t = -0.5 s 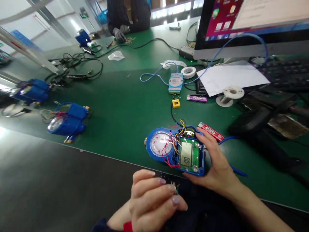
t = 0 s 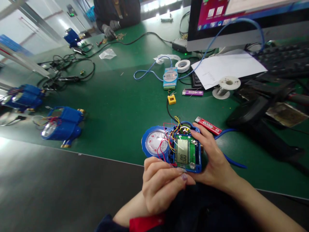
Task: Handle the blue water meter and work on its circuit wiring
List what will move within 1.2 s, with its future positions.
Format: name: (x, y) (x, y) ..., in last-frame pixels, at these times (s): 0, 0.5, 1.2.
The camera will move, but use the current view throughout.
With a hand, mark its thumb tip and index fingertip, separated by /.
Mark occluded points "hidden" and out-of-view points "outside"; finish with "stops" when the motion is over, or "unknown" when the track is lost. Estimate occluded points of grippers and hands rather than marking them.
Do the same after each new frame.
small pin connector with colored wires: (178, 183) (184, 180) (183, 179)
left hand: (186, 178)/(186, 179) (190, 176)/(185, 177) (190, 171)/(183, 176)

